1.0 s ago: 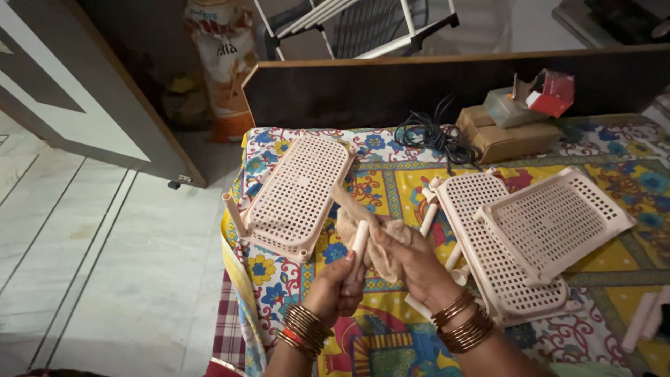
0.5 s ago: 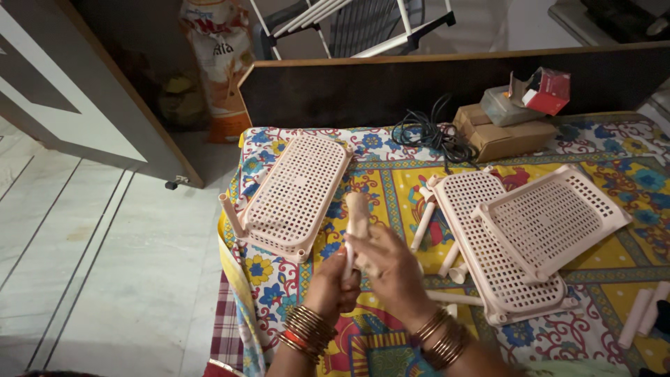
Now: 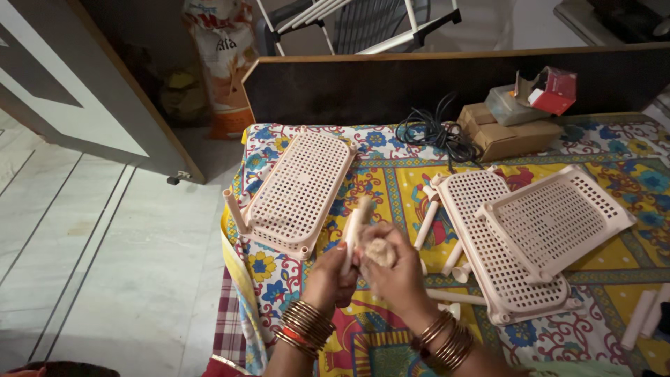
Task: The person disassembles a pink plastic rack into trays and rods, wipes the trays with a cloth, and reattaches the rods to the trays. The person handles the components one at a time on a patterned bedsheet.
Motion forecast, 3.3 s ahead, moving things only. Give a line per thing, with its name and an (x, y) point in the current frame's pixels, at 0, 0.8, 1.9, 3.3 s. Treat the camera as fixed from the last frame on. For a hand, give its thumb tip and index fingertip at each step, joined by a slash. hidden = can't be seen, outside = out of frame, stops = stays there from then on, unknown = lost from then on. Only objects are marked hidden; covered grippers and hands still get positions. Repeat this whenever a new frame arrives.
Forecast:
pink plastic rod: (352, 243) (361, 256) stops
left hand: (342, 243)/(354, 260) (356, 251)/(366, 269) (353, 252)/(364, 267) (352, 256)/(363, 272)

